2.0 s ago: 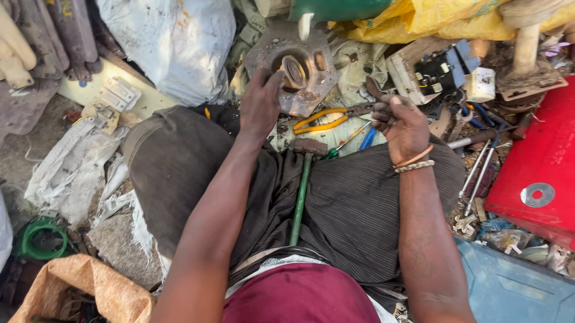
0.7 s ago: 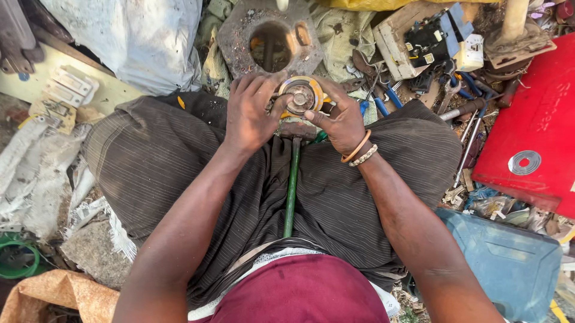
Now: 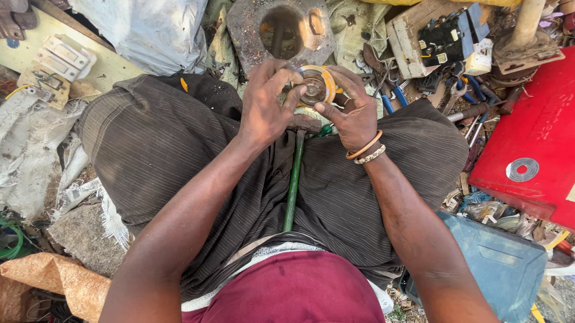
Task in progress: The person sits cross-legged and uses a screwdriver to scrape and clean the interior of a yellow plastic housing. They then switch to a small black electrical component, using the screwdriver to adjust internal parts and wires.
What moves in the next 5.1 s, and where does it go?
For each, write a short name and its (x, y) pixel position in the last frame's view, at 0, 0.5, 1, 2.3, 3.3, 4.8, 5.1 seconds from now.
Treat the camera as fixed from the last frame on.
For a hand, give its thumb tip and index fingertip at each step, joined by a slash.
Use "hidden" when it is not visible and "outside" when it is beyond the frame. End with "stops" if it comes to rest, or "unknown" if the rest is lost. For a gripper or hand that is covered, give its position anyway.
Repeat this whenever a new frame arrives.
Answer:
yellow plastic housing with metal cup: (314, 87) (312, 88) (310, 91) (313, 98) (331, 99) (314, 97) (316, 94)
left hand: (303, 90)/(298, 80) (299, 91)/(294, 80) (309, 96)/(303, 82) (311, 100)/(304, 99) (315, 113)/(318, 97) (306, 87)/(293, 96) (306, 86)/(292, 93)
right hand: (315, 107)/(328, 73) (313, 109)/(325, 75) (314, 104)/(323, 70) (318, 100)/(314, 86) (328, 92)/(326, 84) (337, 75)/(313, 74) (338, 78)/(310, 75)

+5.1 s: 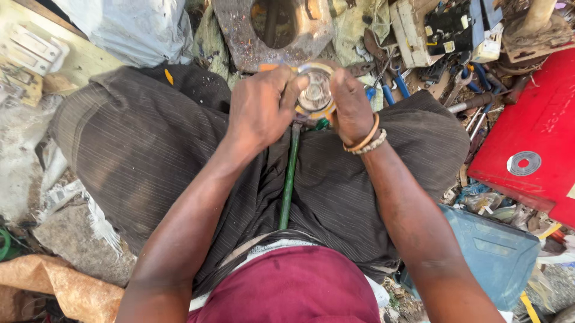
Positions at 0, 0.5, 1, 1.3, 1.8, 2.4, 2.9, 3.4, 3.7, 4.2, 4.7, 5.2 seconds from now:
yellow plastic housing with metal cup: (314, 91) (312, 92) (303, 68) (288, 57) (278, 34) (293, 22) (287, 18) (295, 27) (287, 56) (287, 82) (294, 82) (292, 82)
blue-handled screwdriver: (371, 89) (371, 89) (371, 89) (371, 89) (389, 75) (313, 163) (313, 154) (327, 144) (320, 138) (323, 147) (290, 138) (295, 144)
left hand: (302, 83)/(288, 90) (306, 112)/(295, 71) (307, 63)/(313, 56) (275, 55)/(283, 28) (273, 71)/outside (292, 55)/outside (290, 54)/outside (297, 65)/outside (270, 34)/(267, 29) (291, 51)/(304, 56) (301, 58)/(302, 61) (292, 60)/(293, 56)
right hand: (337, 75)/(307, 70) (331, 74)/(302, 85) (368, 46)/(372, 58) (377, 84)/(397, 73) (390, 74)/(410, 65) (329, 128)/(342, 110) (323, 132)/(329, 114) (327, 121)/(339, 103) (319, 118)/(333, 101) (340, 116)/(355, 95) (325, 98)/(338, 82) (335, 111)/(344, 98)

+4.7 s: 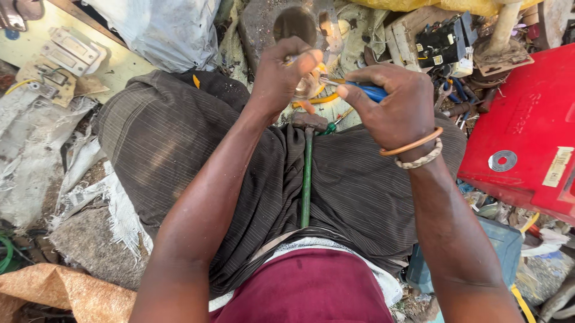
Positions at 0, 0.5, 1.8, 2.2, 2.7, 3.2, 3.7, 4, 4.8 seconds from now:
yellow plastic housing with metal cup: (307, 79) (307, 78) (311, 69) (307, 78) (311, 74) (318, 73) (310, 82) (304, 74) (304, 80)
blue-handled screwdriver: (358, 89) (359, 95) (349, 79) (357, 89) (364, 75) (354, 96) (382, 74) (360, 60) (356, 55)
left hand: (316, 57)/(315, 61) (309, 57)/(308, 54) (316, 56)/(306, 51) (311, 59)/(305, 61) (320, 55)/(310, 59) (319, 61)/(310, 53) (301, 45)/(322, 49) (295, 46)/(295, 45) (297, 48)/(306, 50)
right hand: (341, 91)/(352, 77) (349, 103)/(357, 91) (335, 84)/(345, 73) (346, 92)/(355, 76) (346, 80)/(358, 69) (342, 96)/(352, 86) (390, 73)/(395, 64) (340, 68)/(353, 53) outside/(396, 36)

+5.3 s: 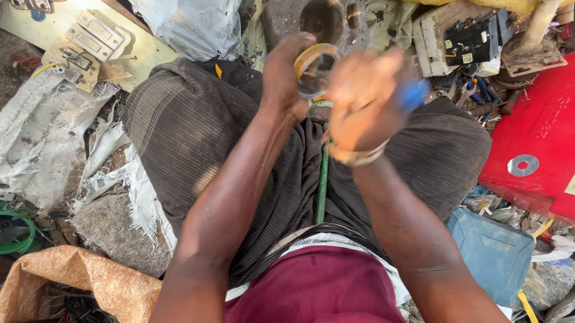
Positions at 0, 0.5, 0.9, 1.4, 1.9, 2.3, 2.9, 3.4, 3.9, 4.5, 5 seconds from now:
yellow plastic housing with metal cup: (315, 70) (316, 77) (308, 72) (310, 67) (318, 71) (317, 79) (314, 73) (313, 73) (310, 64) (308, 76) (304, 63)
blue-handled screwdriver: (402, 93) (436, 71) (395, 95) (420, 130) hidden hidden hidden (372, 123) stops
left hand: (305, 40)/(310, 37) (312, 49)/(318, 45) (303, 45)/(307, 46) (300, 43)/(305, 42) (312, 47)/(315, 47) (316, 49)/(320, 41) (311, 46)/(316, 35) (311, 47)/(317, 31) (303, 43)/(306, 29) (307, 51)/(310, 33) (285, 29)/(302, 31)
right hand: (399, 67)/(363, 91) (461, 33)/(412, 72) (363, 68)/(352, 79) (361, 104)/(372, 106) (323, 84)/(334, 75) (326, 81)/(324, 83) (317, 72)/(319, 71) (315, 82)/(312, 77) (311, 80)/(312, 68) (308, 95)/(309, 80) (348, 98)/(351, 84)

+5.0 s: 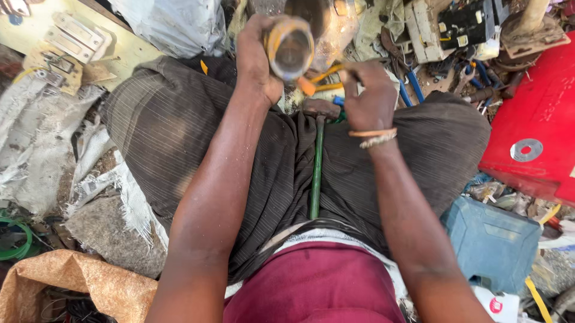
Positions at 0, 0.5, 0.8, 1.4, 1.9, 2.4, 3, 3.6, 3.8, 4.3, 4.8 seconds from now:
yellow plastic housing with metal cup: (290, 49) (278, 36) (276, 36) (283, 43) (270, 38) (278, 41) (272, 40) (287, 45) (278, 38) (293, 40) (304, 36)
blue-handled screwdriver: (340, 101) (379, 80) (398, 106) (393, 73) (356, 93) (396, 74) (350, 90) (399, 88) (356, 94) (391, 91) (377, 85)
left hand: (267, 15)/(286, 16) (248, 6)/(265, 7) (248, 1)/(270, 1) (254, 7)/(277, 9) (235, 16)/(255, 13) (244, 8)/(271, 7) (245, 5)/(261, 6) (254, 13)/(274, 24) (249, 11)/(257, 18) (260, 10)/(272, 22) (274, 20)/(278, 15)
right hand: (340, 84)/(342, 69) (387, 83)/(393, 70) (392, 130)/(410, 102) (333, 110)/(340, 89) (310, 116)/(317, 94) (329, 100)/(327, 83) (305, 112)/(310, 95) (325, 112)/(318, 92) (298, 111)/(298, 91) (313, 106)/(316, 88) (307, 103)/(309, 82)

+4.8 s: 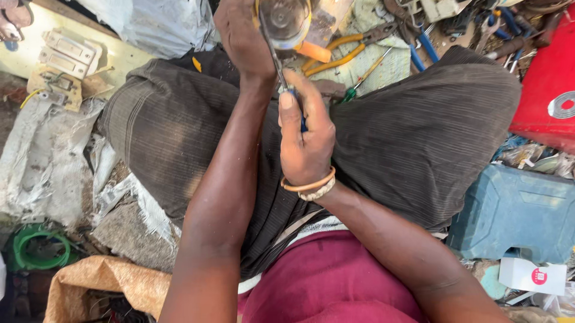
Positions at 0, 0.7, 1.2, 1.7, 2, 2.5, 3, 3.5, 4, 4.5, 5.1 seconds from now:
yellow plastic housing with metal cup: (284, 18) (281, 40) (309, 38) (294, 47) (294, 46) (299, 38) (341, 52) (322, 74) (309, 64) (304, 58) (311, 64)
blue-handled screwdriver: (287, 92) (333, 95) (375, 100) (360, 121) (338, 120) (320, 122) (360, 112) (362, 136) (342, 135) (325, 133) (338, 124)
left hand: (247, 7)/(253, 0) (255, 2)/(274, 14) (279, 36)/(299, 3) (265, 27)/(284, 16) (252, 19)/(297, 18) (254, 26)/(268, 14) (315, 48)/(335, 12) (297, 44)/(318, 41) (281, 47)/(305, 40) (270, 44)/(289, 6) (277, 40)/(292, 18)
right hand: (285, 96)/(287, 71) (318, 97)/(324, 82) (356, 105)/(365, 80) (345, 126)/(353, 105) (329, 128)/(336, 105) (310, 123)/(318, 107) (363, 124)/(352, 109) (352, 143)/(354, 124) (334, 142)/(332, 130) (319, 137)/(322, 128) (322, 123)/(335, 116)

